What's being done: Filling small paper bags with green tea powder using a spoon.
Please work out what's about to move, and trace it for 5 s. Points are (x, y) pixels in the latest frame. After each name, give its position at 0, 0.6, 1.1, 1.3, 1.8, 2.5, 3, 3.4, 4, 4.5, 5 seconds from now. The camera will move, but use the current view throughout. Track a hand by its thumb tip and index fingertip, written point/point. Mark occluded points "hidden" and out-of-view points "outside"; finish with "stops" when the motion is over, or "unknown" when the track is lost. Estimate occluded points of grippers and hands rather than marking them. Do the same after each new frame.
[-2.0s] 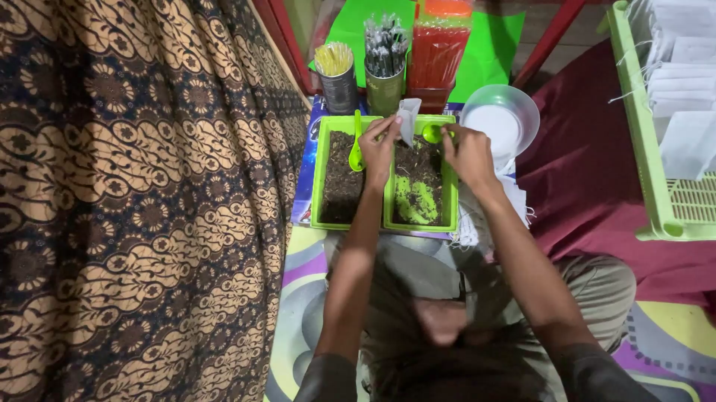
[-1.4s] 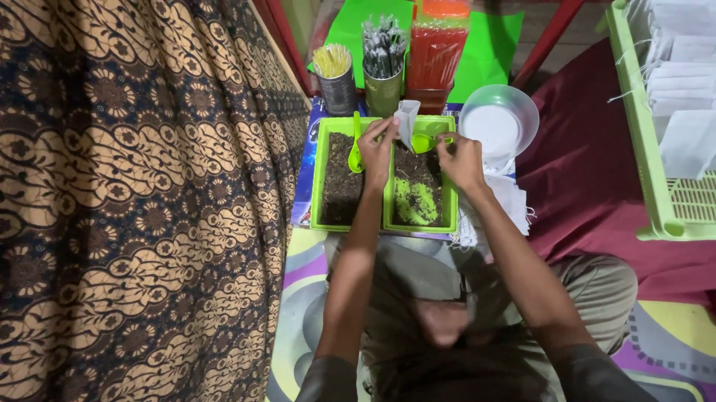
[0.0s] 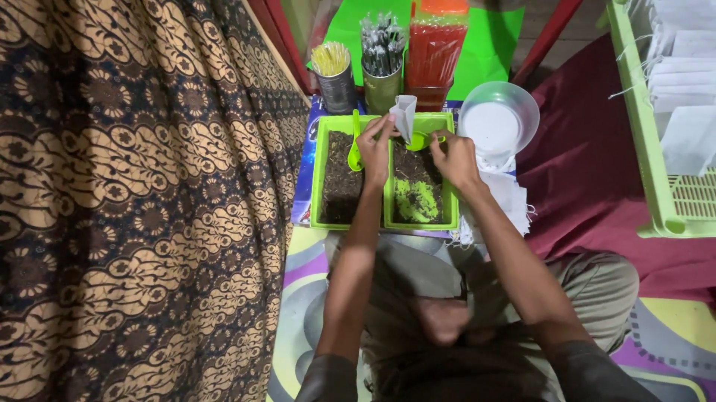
small white paper tea bag: (404, 116) (405, 118) (406, 117) (407, 119) (409, 120) (414, 123) (414, 128) (416, 130) (418, 134) (418, 130) (410, 130)
green plastic spoon: (420, 141) (437, 156) (433, 159) (431, 162) (433, 156) (459, 122) (454, 111) (450, 110) (443, 107) (447, 104) (429, 152)
left hand: (393, 118)/(390, 110) (393, 119)/(390, 112) (396, 120)/(392, 112) (396, 120)/(393, 113) (398, 120)/(395, 112) (407, 123)/(403, 116) (410, 126)/(406, 120) (412, 127)/(406, 120) (414, 128)/(408, 120) (409, 125)/(406, 118) (395, 123)/(395, 111)
right hand: (432, 143)/(429, 139) (448, 135)/(449, 140) (447, 150)/(449, 146) (448, 155)/(445, 155) (450, 158)/(444, 154) (490, 125)/(480, 125) (483, 111)/(473, 112) (479, 110)/(469, 112) (464, 112)/(461, 107) (463, 113)/(459, 110) (444, 135)/(447, 122)

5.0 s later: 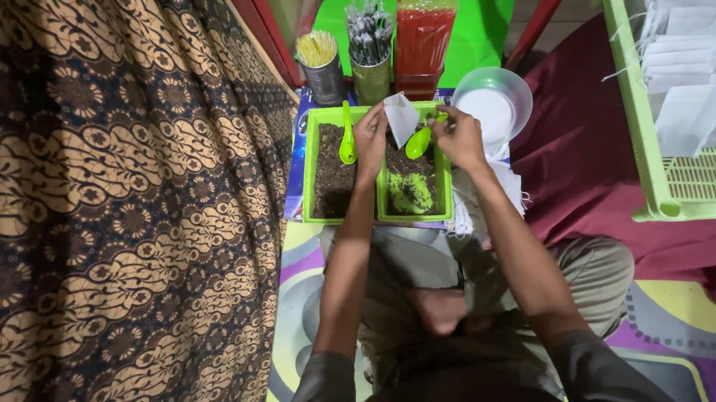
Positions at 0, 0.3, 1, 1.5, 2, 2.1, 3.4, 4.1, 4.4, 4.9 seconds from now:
small white paper tea bag: (401, 118) (400, 121) (406, 105) (415, 101) (417, 103) (418, 104) (411, 110) (416, 106) stops
green plastic spoon: (420, 141) (413, 153) stops
left hand: (385, 112)/(384, 100) (381, 113)/(385, 101) (405, 124)/(402, 114) (406, 122)/(405, 116) (411, 126)/(409, 110) (409, 125)/(409, 109) (410, 127)/(403, 122) stops
right hand: (435, 122)/(438, 109) (424, 131)/(425, 110) (407, 120)/(410, 115) (414, 116)/(417, 110) (411, 119)/(412, 114) (413, 120)/(416, 114) (416, 127)/(419, 113) (415, 123)/(415, 113) (414, 123)/(414, 115) (413, 122)/(413, 119)

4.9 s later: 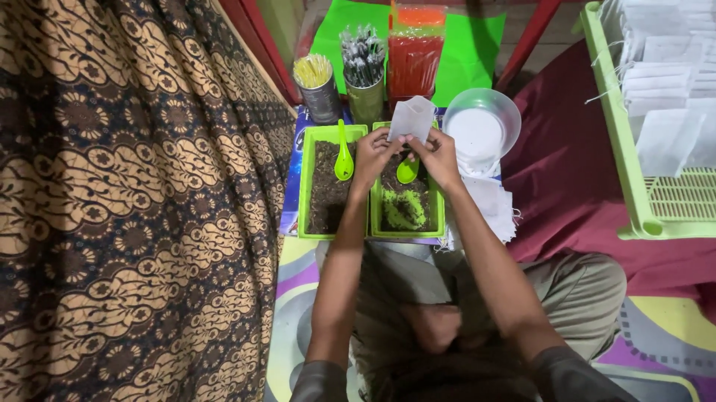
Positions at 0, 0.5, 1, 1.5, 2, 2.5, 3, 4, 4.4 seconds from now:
right hand: (408, 137)/(409, 134) (409, 137)/(409, 132) (405, 141)/(410, 130) (413, 135)/(413, 125) (414, 136)/(412, 129) (415, 136)/(418, 126) (409, 139)/(419, 115) (417, 132)/(415, 125) (415, 135)/(413, 127)

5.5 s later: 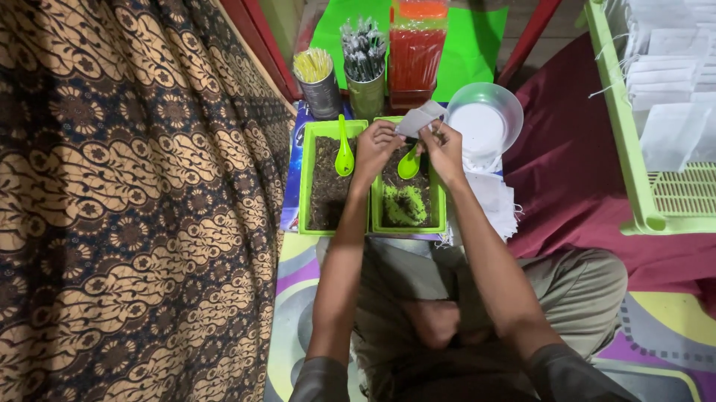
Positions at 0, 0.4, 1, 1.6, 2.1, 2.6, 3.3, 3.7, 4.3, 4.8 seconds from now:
small white paper tea bag: (418, 119) (419, 121) (412, 112) (404, 111) (410, 123) (405, 112) (410, 126) (406, 128) stops
right hand: (424, 127)/(416, 129) (419, 131)/(420, 123) (418, 130)/(413, 125) (419, 125)/(415, 134) (418, 131)/(417, 121) (408, 135)/(414, 119) (406, 142)/(416, 136) (413, 130)/(412, 128) stops

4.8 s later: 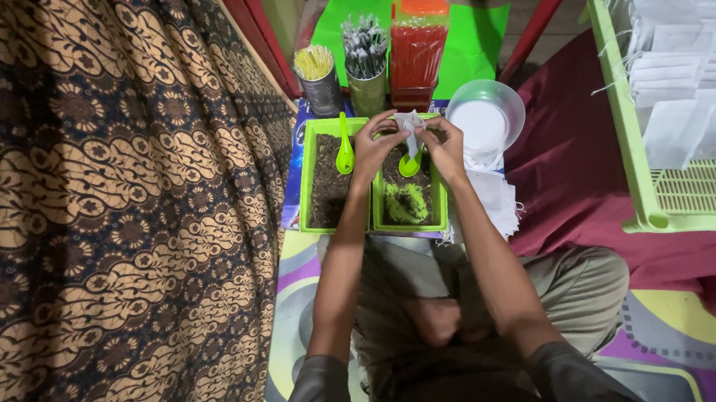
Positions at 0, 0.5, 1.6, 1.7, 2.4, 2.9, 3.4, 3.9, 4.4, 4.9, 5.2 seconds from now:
small white paper tea bag: (409, 130) (409, 129) (400, 128) (402, 128) (399, 123) (398, 127) (396, 127) (401, 128) (400, 134) (394, 128) (396, 128)
green plastic spoon: (411, 164) (411, 164) (412, 161) (410, 162) (417, 149) (415, 140) (414, 143) (435, 111) (420, 112) (420, 141) (413, 163)
left hand: (410, 134)/(395, 113) (405, 126)/(399, 119) (391, 122)/(390, 117) (392, 125)/(390, 114) (390, 121)/(389, 116) (390, 120)/(390, 115) (388, 119)/(390, 113) (393, 122)/(393, 116) (394, 125)/(396, 119) (384, 121)/(388, 114) (380, 121)/(387, 112)
right hand: (415, 130)/(418, 127) (415, 130)/(417, 126) (420, 139)/(428, 126) (417, 145)/(426, 125) (426, 132)/(434, 109) (427, 126)/(426, 123) (434, 127)/(430, 127) (468, 94)/(470, 95) (439, 102)/(437, 101) (436, 113)/(432, 104) (414, 147)/(413, 113)

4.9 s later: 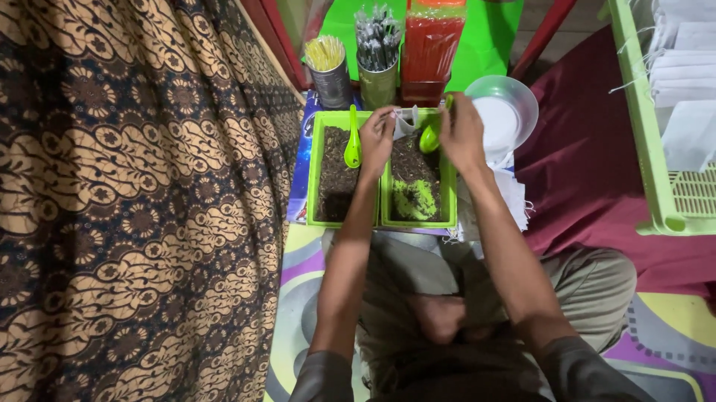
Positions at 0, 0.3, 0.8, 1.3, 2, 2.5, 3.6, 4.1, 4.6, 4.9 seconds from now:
small white paper tea bag: (404, 122) (406, 122) (416, 105) (422, 108) (422, 113) (422, 111) (423, 111) (422, 110) (422, 109) (427, 103)
green plastic spoon: (431, 135) (422, 158) stops
left hand: (393, 115)/(397, 107) (390, 115)/(397, 106) (389, 105)/(395, 94) (413, 122)/(406, 114) stops
right hand: (447, 107)/(444, 98) (424, 142)/(424, 107) (418, 130)/(422, 123) (420, 121)/(422, 119) (416, 133)/(422, 129) (415, 132)/(420, 131) (416, 133)/(420, 131) (415, 132)/(420, 130) (413, 136)/(420, 124) (420, 129)/(422, 119)

